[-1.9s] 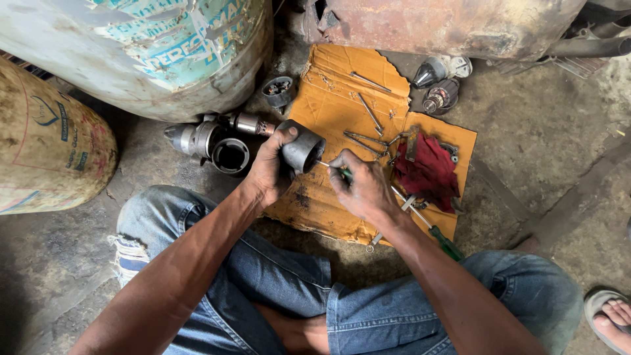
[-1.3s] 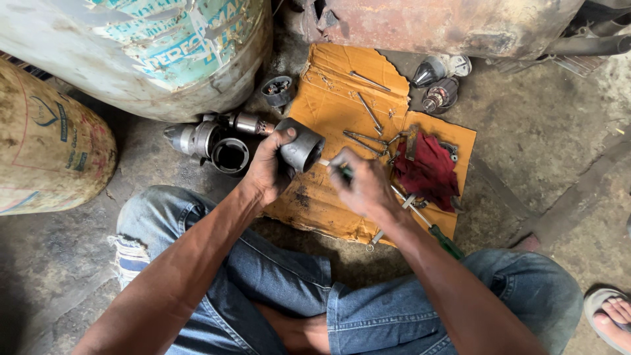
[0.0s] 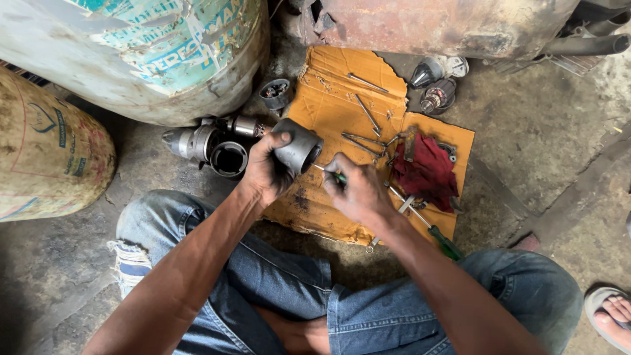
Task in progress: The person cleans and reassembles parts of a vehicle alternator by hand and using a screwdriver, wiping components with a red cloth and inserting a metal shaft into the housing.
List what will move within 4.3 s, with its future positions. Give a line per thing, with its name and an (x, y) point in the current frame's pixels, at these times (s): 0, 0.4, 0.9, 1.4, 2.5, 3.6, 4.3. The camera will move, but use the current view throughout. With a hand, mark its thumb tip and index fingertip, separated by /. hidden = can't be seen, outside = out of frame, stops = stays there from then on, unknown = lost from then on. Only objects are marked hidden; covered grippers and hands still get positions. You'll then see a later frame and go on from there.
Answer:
left hand: (286, 135)/(297, 126) (285, 126)/(294, 118) (276, 138)/(280, 134) (276, 140)/(293, 122) (272, 147)/(285, 130) (264, 144)/(273, 140) (283, 131)/(291, 123)

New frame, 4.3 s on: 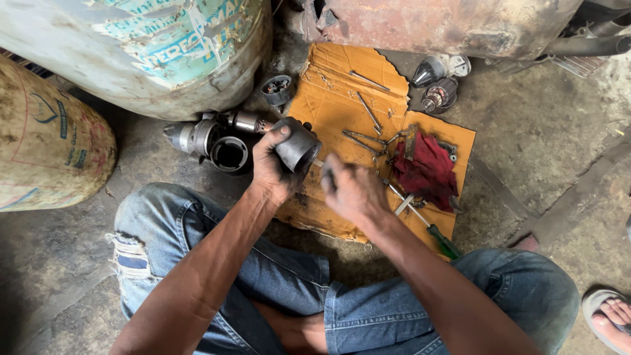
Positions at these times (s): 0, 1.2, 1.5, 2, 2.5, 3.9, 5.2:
small green-handled screwdriver: (330, 171) (339, 166) (336, 171) (341, 164) (344, 161) (334, 169) (337, 163)
right hand: (332, 174)/(330, 168) (342, 168)/(340, 163) (341, 170)/(341, 166) (344, 170)/(342, 163) (346, 170)/(344, 163) (338, 169)/(337, 166) (339, 174)/(337, 167)

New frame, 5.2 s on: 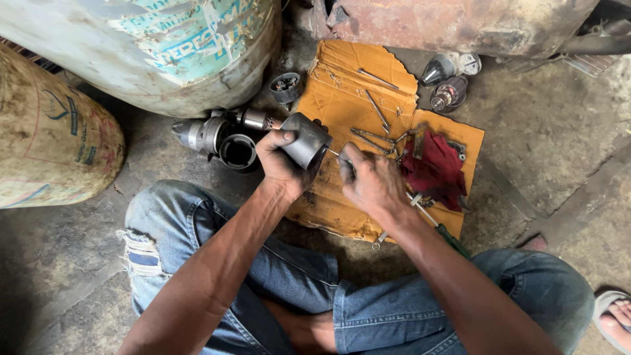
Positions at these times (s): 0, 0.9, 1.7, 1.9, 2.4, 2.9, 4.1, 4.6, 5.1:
small green-handled screwdriver: (345, 160) (338, 174) (346, 165) (344, 168) (343, 168) (339, 172) (340, 164) (331, 173) (338, 170)
left hand: (290, 136)/(304, 120) (290, 138)/(300, 126) (294, 137)/(308, 122) (293, 138)/(305, 122) (292, 139)/(303, 122) (306, 128)/(311, 120) (293, 123)/(299, 120) stops
right hand: (347, 171)/(345, 164) (342, 176)/(338, 171) (350, 175)/(343, 169) (350, 175)/(344, 171) (347, 173)/(342, 169) (340, 173)/(339, 169) (338, 168)/(340, 168) (334, 173)/(331, 169) (340, 166)/(342, 168)

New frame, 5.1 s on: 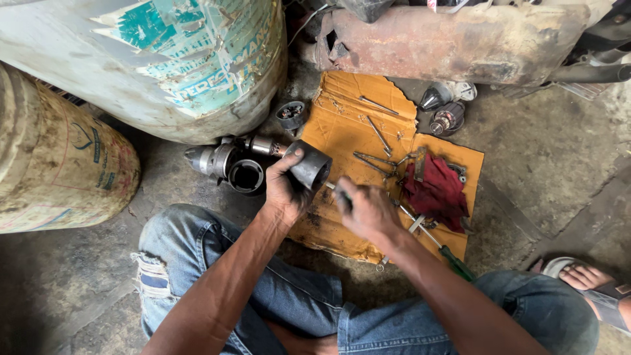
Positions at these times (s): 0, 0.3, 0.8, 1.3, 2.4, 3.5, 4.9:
left hand: (299, 150)/(305, 145) (299, 152)/(305, 144) (303, 157)/(310, 147) (303, 157)/(310, 147) (294, 164)/(306, 145) (287, 166)/(299, 148) (282, 149)/(296, 141)
right hand: (344, 189)/(346, 191) (340, 190)/(343, 192) (344, 187)/(346, 188) (343, 192)/(342, 191) (333, 195)/(334, 193) (338, 194)/(338, 193) (329, 192)/(333, 194)

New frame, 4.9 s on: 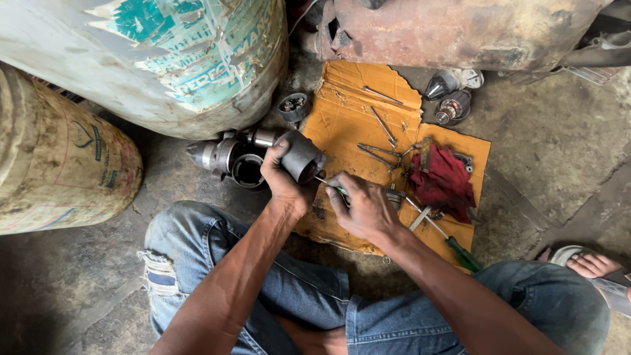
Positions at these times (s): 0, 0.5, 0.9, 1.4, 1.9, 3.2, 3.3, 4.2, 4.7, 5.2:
small green-handled screwdriver: (336, 187) (342, 179) (341, 186) (345, 179) (349, 175) (344, 179) (346, 181) (339, 180) (336, 187) (342, 190)
left hand: (284, 142)/(299, 134) (290, 145)/(299, 137) (295, 144)/(304, 136) (299, 136)/(308, 136) (299, 136)/(309, 137) (304, 140)/(312, 137) (303, 141)/(311, 136) (292, 143)/(308, 137) (293, 139)/(305, 137) (301, 144)/(310, 142)
right hand: (332, 186)/(336, 187) (338, 183)/(341, 181) (342, 183)/(344, 182) (346, 180)/(347, 178) (346, 178)/(350, 177) (346, 182)/(347, 180) (346, 186)/(344, 180) (339, 186)/(341, 185) (337, 193)/(335, 183) (334, 194)/(335, 187)

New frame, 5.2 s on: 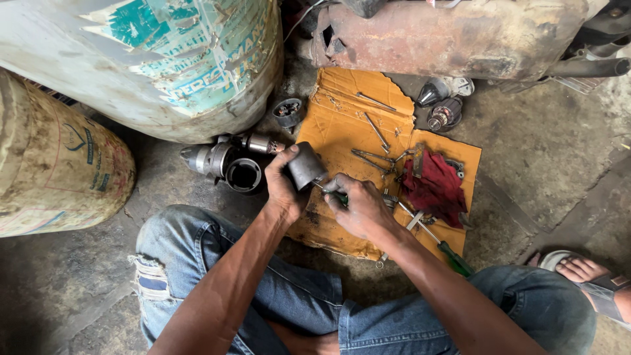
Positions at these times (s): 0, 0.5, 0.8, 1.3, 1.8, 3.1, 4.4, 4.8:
left hand: (294, 150)/(302, 148) (297, 144)/(309, 142) (291, 140)/(300, 139) (297, 142)/(305, 142) (306, 147)/(316, 149) (296, 145)/(311, 150) (296, 139)/(314, 143) (292, 141)/(307, 142)

